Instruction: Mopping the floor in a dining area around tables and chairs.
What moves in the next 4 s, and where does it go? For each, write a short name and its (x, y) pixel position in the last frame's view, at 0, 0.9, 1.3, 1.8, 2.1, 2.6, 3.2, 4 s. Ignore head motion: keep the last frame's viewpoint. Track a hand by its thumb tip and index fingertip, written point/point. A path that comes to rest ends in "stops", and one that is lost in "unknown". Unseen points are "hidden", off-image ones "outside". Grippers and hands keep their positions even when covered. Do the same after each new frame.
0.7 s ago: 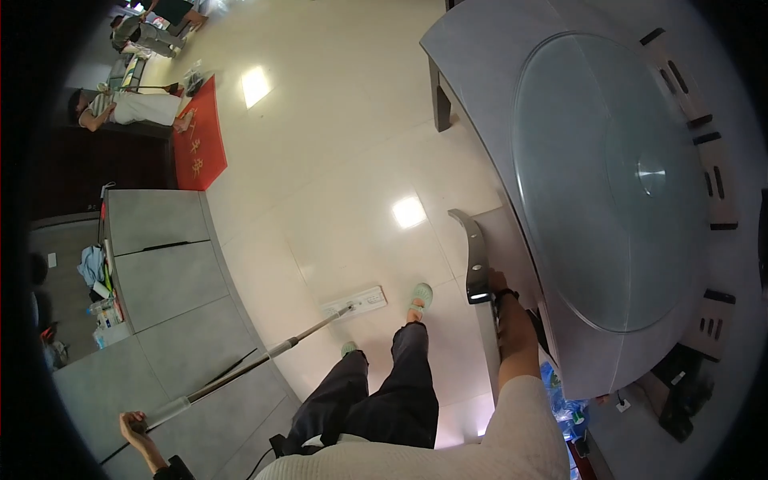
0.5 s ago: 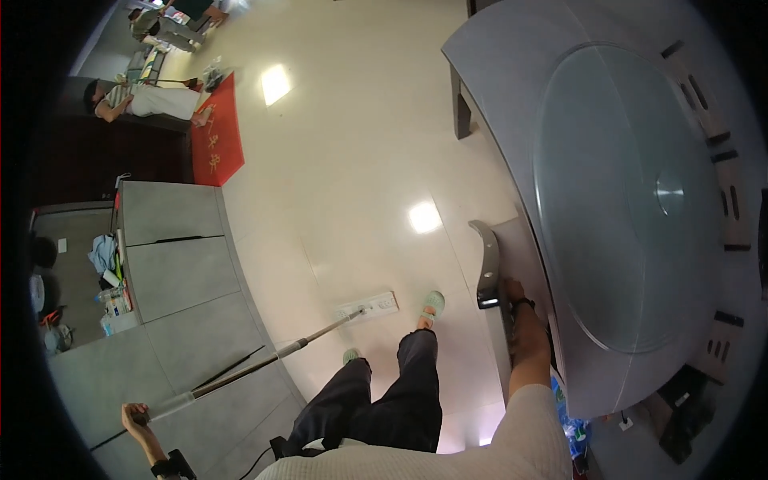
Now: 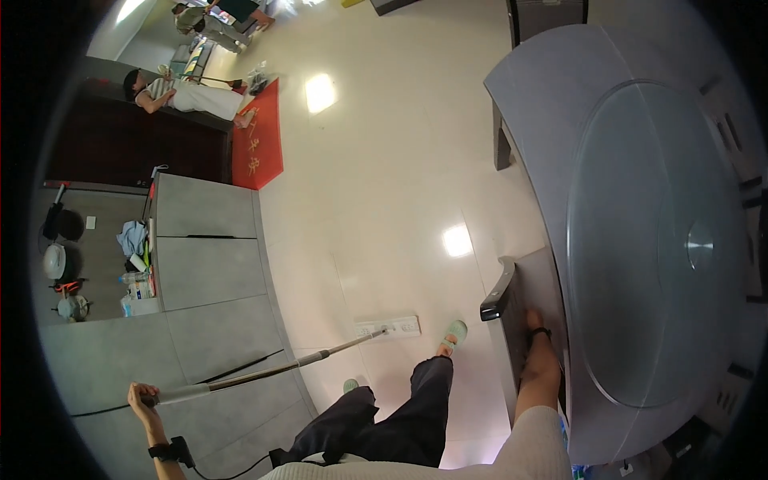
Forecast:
flat mop with metal pole: (286, 368) (243, 385) (194, 395) (179, 403) (184, 424) (254, 454) (289, 466) (301, 443)
dining chair with slotted back: (510, 318) (521, 346) stops
left hand: (133, 383)/(142, 393) (145, 374)/(152, 382) (148, 362)/(155, 369) (156, 377)/(158, 376) (166, 406)/(165, 403) (209, 477)/(207, 473) (206, 450)/(207, 443) (253, 405)/(264, 409)
right hand: (527, 306)/(527, 309) (564, 367)/(555, 371) (540, 434)/(528, 437) (388, 436)/(386, 432) (319, 417)/(319, 412) (280, 411)/(275, 409) (333, 430)/(336, 431) (307, 415)/(306, 411)

